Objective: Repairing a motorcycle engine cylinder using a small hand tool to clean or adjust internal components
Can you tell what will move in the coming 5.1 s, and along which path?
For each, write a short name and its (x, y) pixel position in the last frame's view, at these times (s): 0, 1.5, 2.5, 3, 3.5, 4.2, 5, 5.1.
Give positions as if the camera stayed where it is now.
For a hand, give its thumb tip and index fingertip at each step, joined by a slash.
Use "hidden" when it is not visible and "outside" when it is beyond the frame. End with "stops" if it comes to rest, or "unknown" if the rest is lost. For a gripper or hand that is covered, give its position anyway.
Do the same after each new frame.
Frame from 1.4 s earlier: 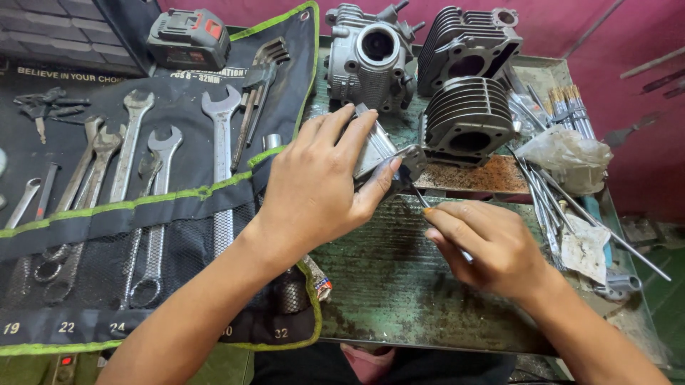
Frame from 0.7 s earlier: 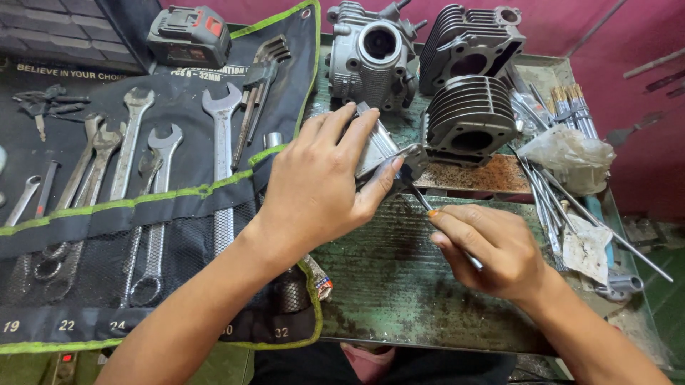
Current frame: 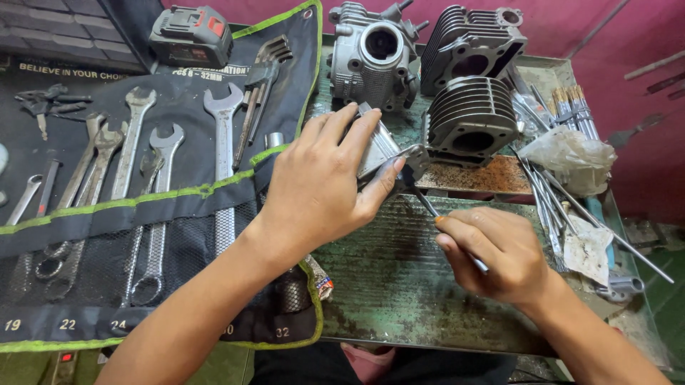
thin metal rod tool: (444, 222) (449, 226) (437, 218) (434, 212) (436, 214) (440, 218) (438, 214) (442, 219)
right hand: (442, 239)/(441, 224) (451, 245)/(443, 221) (433, 230)/(432, 215) (429, 225)/(429, 208) (429, 228)/(432, 212) (438, 231)/(434, 213) (434, 228)/(434, 211) (439, 233)/(437, 218)

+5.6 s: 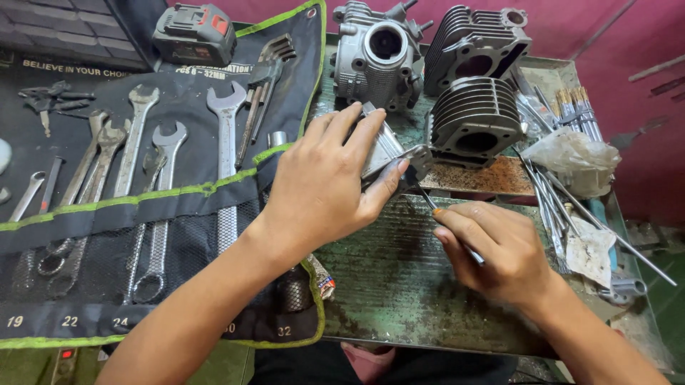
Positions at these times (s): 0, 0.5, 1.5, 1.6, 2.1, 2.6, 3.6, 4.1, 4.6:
thin metal rod tool: (444, 218) (445, 214) (443, 213) (445, 218) (443, 217) (444, 216) (442, 216) (447, 220) (453, 229)
right hand: (441, 231)/(439, 216) (441, 229)/(438, 209) (440, 225)/(438, 209) (443, 228)/(441, 216) (441, 231)/(439, 216) (441, 227)/(439, 215) (437, 231)/(438, 214) (444, 232)/(441, 217) (452, 242)/(446, 226)

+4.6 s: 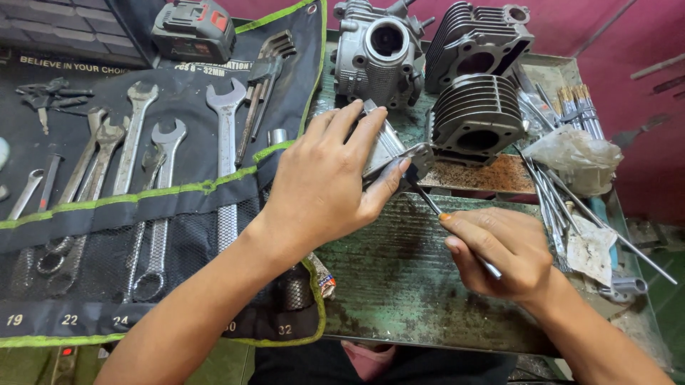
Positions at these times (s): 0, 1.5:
thin metal rod tool: (454, 228) (466, 214)
right hand: (453, 241)/(447, 225) (469, 224)/(453, 200)

